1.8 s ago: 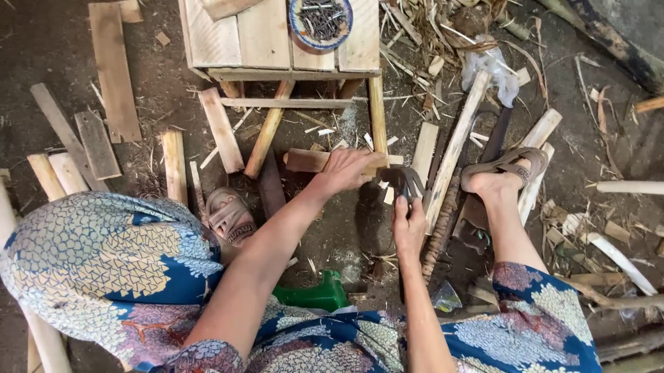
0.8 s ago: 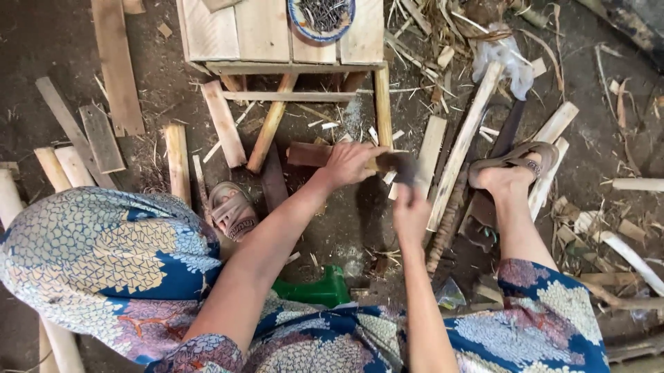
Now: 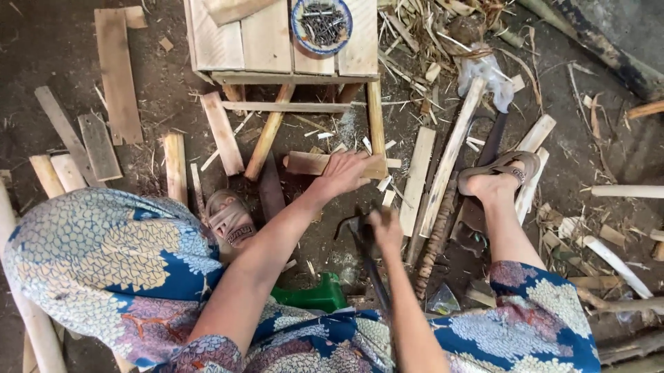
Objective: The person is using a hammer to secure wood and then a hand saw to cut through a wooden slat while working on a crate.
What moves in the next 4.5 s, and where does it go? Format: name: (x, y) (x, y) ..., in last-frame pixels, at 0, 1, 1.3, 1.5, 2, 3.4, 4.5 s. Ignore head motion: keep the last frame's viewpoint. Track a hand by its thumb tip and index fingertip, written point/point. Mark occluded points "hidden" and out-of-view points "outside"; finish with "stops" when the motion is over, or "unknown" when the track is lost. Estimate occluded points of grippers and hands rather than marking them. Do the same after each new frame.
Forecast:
short flat wooden slat: (334, 166) (340, 157) stops
left hand: (368, 180)/(380, 158) (306, 163)/(298, 151) (286, 146)/(288, 142) (279, 142)/(285, 140) (294, 146)/(289, 143) stops
right hand: (365, 209)/(386, 208) (382, 161)/(382, 158) (383, 160)/(383, 157) (383, 158)/(382, 155) (383, 156)/(381, 153) (382, 156)/(382, 152) (358, 178)/(375, 159)

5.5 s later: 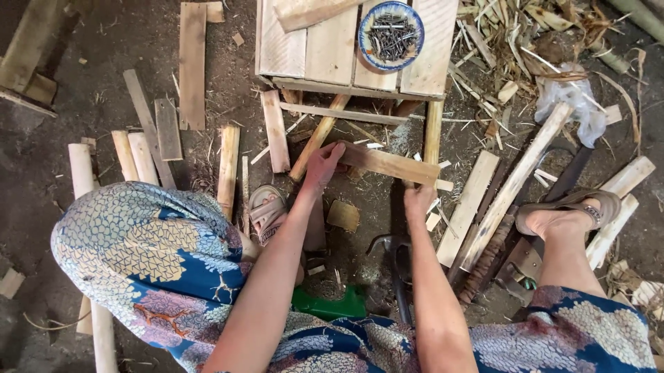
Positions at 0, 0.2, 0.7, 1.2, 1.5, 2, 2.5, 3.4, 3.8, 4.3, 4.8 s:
right hand: (404, 179)/(412, 181) (402, 179)/(413, 182) (417, 182)/(420, 181) (460, 125)/(466, 118) (421, 75)/(413, 67) (380, 35)/(365, 46) (392, 40)/(372, 47) (387, 49)/(365, 45) (384, 42)/(368, 47) (372, 53)/(369, 43) (381, 49)/(370, 48)

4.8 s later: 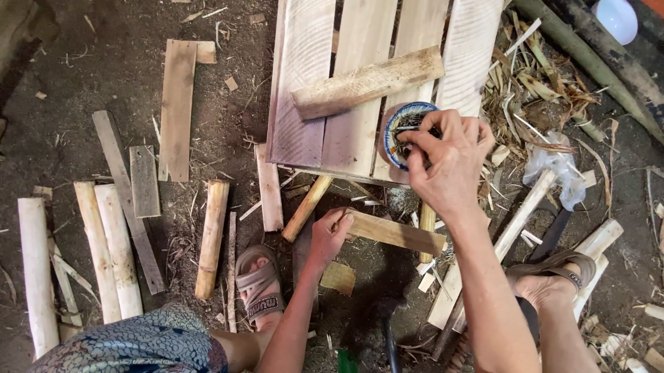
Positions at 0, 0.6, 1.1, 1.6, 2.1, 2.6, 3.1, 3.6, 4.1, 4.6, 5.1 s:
small metal nail: hidden hidden (427, 133) (455, 147) (447, 178) (490, 249) (482, 269) (434, 249) (437, 244) (386, 235) (349, 221)
left hand: (354, 216)/(349, 207) (353, 216)/(350, 206) (353, 216)/(350, 206) (351, 215)/(349, 207) (352, 214)/(348, 207) (347, 210)/(338, 201) (342, 208)/(344, 199) (341, 206)/(343, 198) (341, 212)/(344, 203) (346, 211)/(339, 197) (346, 214)/(336, 199)
right hand: (416, 146)/(403, 141) (398, 142)/(395, 140) (424, 132)/(427, 131) (460, 147)/(455, 149) (456, 181)/(463, 176) (499, 253)/(497, 245) (497, 270)/(495, 264) (444, 250)/(441, 248) (447, 247)/(445, 245) (388, 234)/(389, 231) (351, 225)/(350, 225)

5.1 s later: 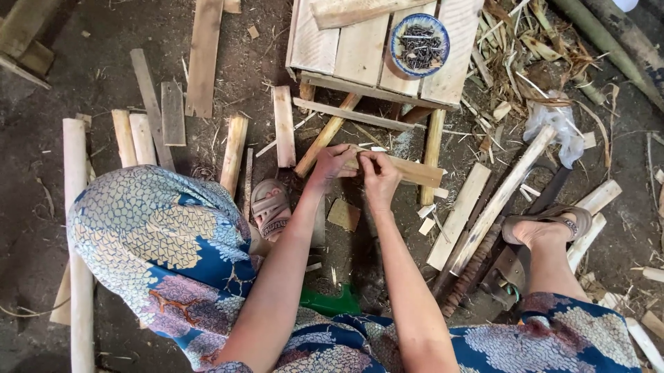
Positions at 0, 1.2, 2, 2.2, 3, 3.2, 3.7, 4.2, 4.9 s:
claw hammer with dark handle: (382, 275) (382, 275) (382, 275) (382, 275) (382, 275) (382, 275) (382, 275) (382, 275) (418, 252)
left hand: (357, 150)/(347, 146) (355, 152)/(347, 151) (350, 151)/(362, 145) (349, 155)/(360, 147) stops
right hand: (361, 157)/(361, 156) (359, 155)/(359, 155) (362, 154)/(360, 155) (362, 154)/(361, 155) (361, 155)/(360, 155) (362, 154)/(360, 154) (357, 155)/(358, 154) (401, 245)/(417, 248) (396, 241)/(408, 241)

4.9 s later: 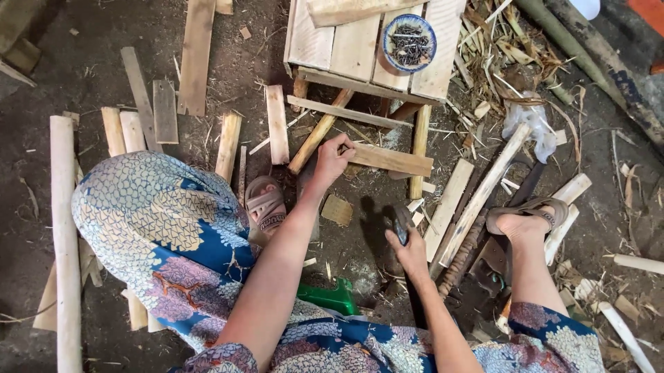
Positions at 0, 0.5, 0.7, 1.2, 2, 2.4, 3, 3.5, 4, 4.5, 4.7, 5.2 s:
claw hammer with dark handle: (406, 247) (355, 178) (364, 177) (365, 176) (393, 196) (402, 196) (406, 194) (396, 188) (369, 173) (331, 176) (336, 177) (347, 188)
right hand: (385, 236)/(396, 237) (378, 158)/(375, 177) (369, 160)/(368, 172) (369, 160)/(366, 172) (400, 171)/(388, 178) (400, 163)/(384, 167) (401, 164)/(386, 168) (399, 165)/(383, 170) (378, 164)/(368, 188) (372, 163)/(366, 181) (371, 160)/(366, 180) (378, 169)/(369, 191)

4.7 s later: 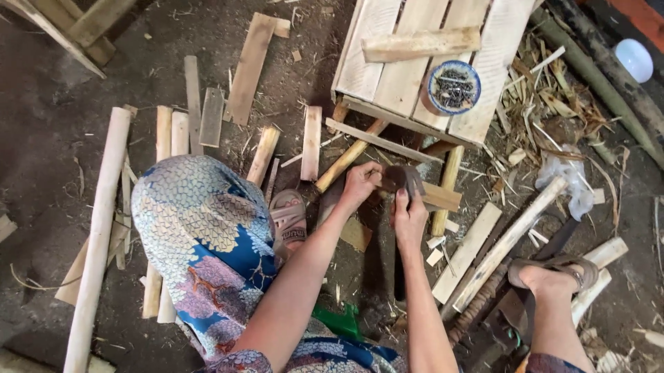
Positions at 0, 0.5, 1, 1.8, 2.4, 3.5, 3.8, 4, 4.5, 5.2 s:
claw hammer with dark handle: (403, 212) (405, 225) (404, 214) (409, 234) (398, 211) (396, 245) (399, 246) (413, 250) (392, 282) (392, 282)
left hand: (380, 176)/(385, 173) (380, 170)/(389, 163) (381, 169)/(390, 161) (376, 175)/(387, 165) (376, 174)/(392, 164) (382, 185)/(389, 165) (389, 189)/(390, 167) stops
right hand: (403, 188)/(395, 208) (409, 198)/(397, 219) (410, 189)/(396, 210) (414, 204)/(401, 224) (395, 187)/(389, 203) (428, 211)/(408, 217) (429, 217)/(408, 224) (405, 237)/(412, 242) (424, 210)/(442, 199) (395, 199)/(409, 186)

